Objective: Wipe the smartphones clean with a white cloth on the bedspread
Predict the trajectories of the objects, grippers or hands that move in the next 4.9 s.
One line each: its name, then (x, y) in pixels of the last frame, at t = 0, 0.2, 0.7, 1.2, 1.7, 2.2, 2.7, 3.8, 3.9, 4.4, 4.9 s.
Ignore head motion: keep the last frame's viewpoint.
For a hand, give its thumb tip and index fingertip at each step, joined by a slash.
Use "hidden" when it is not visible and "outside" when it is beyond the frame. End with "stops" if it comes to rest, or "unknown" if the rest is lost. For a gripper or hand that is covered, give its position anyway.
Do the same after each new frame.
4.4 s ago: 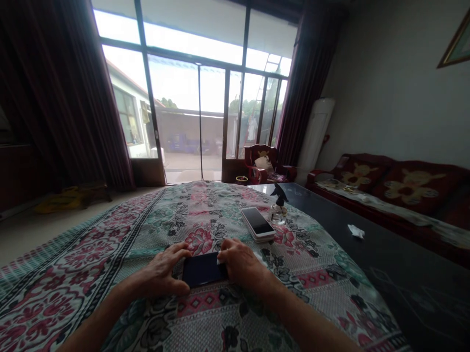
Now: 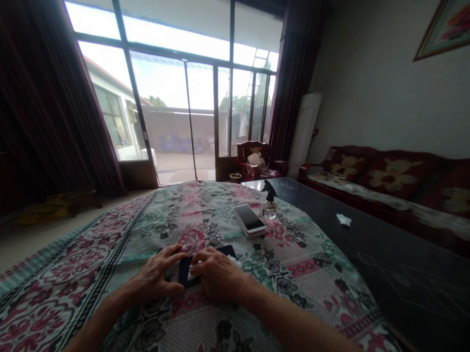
dark blue smartphone: (192, 272) (203, 267) (206, 265) (198, 266) (195, 271) (201, 270) stops
white cloth: (193, 271) (214, 267) (228, 262) (222, 267) (224, 260) (216, 262) (217, 264) (215, 266) stops
left hand: (179, 287)/(187, 256) (181, 286)/(187, 255) (178, 285)/(186, 255) (179, 287)/(187, 250) (177, 290)/(189, 254) (202, 287)/(204, 255) stops
right hand: (201, 278)/(194, 281) (224, 271)/(213, 275) (233, 268)/(226, 268) (227, 271)/(221, 275) (228, 264)/(220, 266) (220, 263)/(215, 266) (221, 266)/(217, 271) stops

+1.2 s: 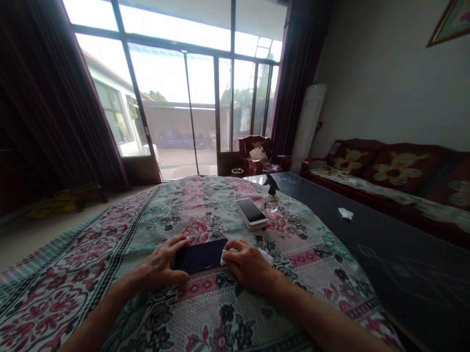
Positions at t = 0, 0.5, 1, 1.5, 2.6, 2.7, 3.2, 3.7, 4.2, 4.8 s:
white cloth: (225, 257) (227, 250) (219, 252) (220, 255) (218, 256) (219, 257) (218, 257) (218, 259) (213, 259) (215, 254)
left hand: (184, 275)/(190, 241) (182, 278)/(192, 246) (206, 275)/(207, 246) stops
right hand: (230, 261)/(223, 264) (230, 254)/(223, 256) (223, 254)/(218, 256) (224, 256)/(220, 260) (222, 256)/(219, 261) (223, 258)/(219, 263) (223, 258)/(219, 263) (222, 259)/(218, 263) (214, 264)/(214, 265) (218, 254)/(216, 256)

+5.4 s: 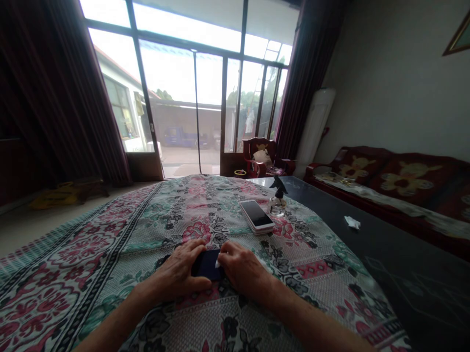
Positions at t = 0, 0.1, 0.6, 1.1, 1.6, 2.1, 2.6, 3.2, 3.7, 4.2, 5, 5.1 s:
white cloth: (218, 263) (218, 266) (220, 264) (219, 261) (219, 259) (219, 261) (219, 261) (219, 262) (220, 264) (223, 247) (217, 262) (218, 263)
left hand: (205, 282)/(209, 249) (204, 282)/(209, 249) (207, 283)/(208, 251) (203, 278)/(207, 247) (195, 280)/(197, 247) (192, 283)/(198, 247) stops
right hand: (223, 263)/(222, 267) (223, 265)/(222, 270) (225, 264)/(224, 270) (226, 261)/(222, 265) (224, 259)/(222, 264) (226, 261)/(223, 265) (227, 261)/(223, 266) (228, 260)/(223, 266) (228, 261)/(225, 267) (230, 248)/(220, 239) (226, 263)/(215, 263) (226, 263)/(215, 263)

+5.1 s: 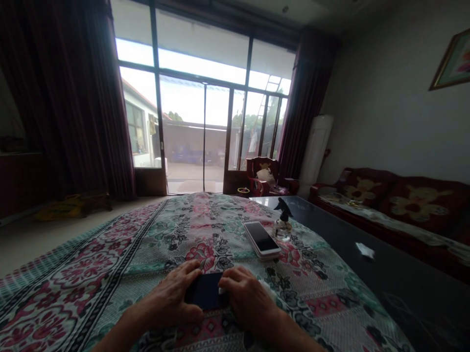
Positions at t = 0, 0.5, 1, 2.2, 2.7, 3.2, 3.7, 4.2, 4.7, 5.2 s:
dark blue smartphone: (205, 291) (205, 292) (205, 290) (204, 290) (205, 290) (206, 290) (190, 295) (189, 294) (190, 293) (199, 292)
white cloth: (222, 290) (223, 296) (224, 299) (225, 300) (234, 290) (234, 284) (201, 283) (200, 282) (201, 285) (226, 274)
left hand: (197, 314)/(201, 271) (197, 314)/(200, 270) (197, 314)/(200, 271) (199, 316)/(201, 272) (200, 316)/(203, 273) (200, 318)/(201, 271) (182, 323)/(190, 275) (183, 325)/(189, 276) (184, 321)/(189, 277) (184, 321)/(189, 277)
right hand: (230, 291)/(219, 290) (231, 292)/(222, 297) (232, 296)/(222, 299) (233, 298)/(225, 301) (241, 294)/(232, 294) (239, 285)/(231, 283) (205, 280)/(198, 285) (206, 282)/(196, 283) (207, 284)/(199, 286) (229, 272)/(224, 274)

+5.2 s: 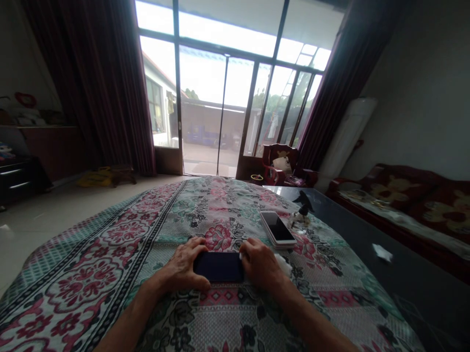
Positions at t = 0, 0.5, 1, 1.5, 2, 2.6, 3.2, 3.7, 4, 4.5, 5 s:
dark blue smartphone: (217, 267) (211, 266) (218, 266) (216, 267) (218, 267) (218, 262) (212, 262) (208, 262) (212, 262) (206, 261) (215, 262)
white cloth: (242, 256) (220, 260) (244, 247) (230, 258) (247, 251) (233, 251) (236, 269) (219, 271) (237, 269) (215, 272) (240, 267)
left hand: (205, 288)/(209, 253) (204, 287)/(208, 253) (205, 288)/(209, 254) (205, 288)/(209, 254) (205, 288)/(209, 253) (209, 281)/(211, 247) (194, 279)/(202, 245) stops
right hand: (246, 255)/(241, 256) (223, 258)/(215, 260) (248, 245)/(243, 246) (234, 254)/(228, 258) (249, 250)/(244, 252) (241, 251)/(236, 248) (242, 267)/(235, 271) (224, 267)/(221, 274) (243, 266)/(236, 270) (220, 267)/(215, 273) (245, 264)/(238, 267)

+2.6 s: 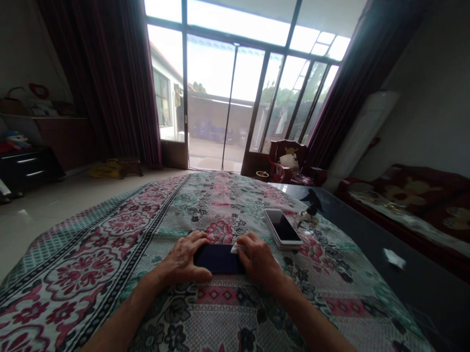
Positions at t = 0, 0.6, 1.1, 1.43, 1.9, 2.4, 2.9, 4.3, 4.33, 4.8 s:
dark blue smartphone: (218, 259) (212, 258) (207, 258) (212, 258) (205, 257) (215, 258) (207, 257) (214, 257) stops
white cloth: (234, 248) (237, 268) (219, 269) (238, 268) (214, 269) (240, 266) (221, 268) (235, 256) (233, 256) (231, 244)
left hand: (207, 278)/(211, 243) (193, 275)/(203, 240) (194, 274)/(203, 241) (194, 275)/(203, 241) (194, 274)/(204, 241) (194, 275)/(204, 241) (192, 276)/(205, 241) (190, 274)/(202, 241) stops
right hand: (243, 249)/(237, 246) (243, 266)/(236, 270) (224, 265)/(220, 272) (244, 265)/(236, 269) (219, 265)/(215, 271) (246, 262)/(239, 265) (229, 264)/(222, 268) (242, 252)/(236, 256) (239, 252)/(234, 256) (234, 242)/(231, 247)

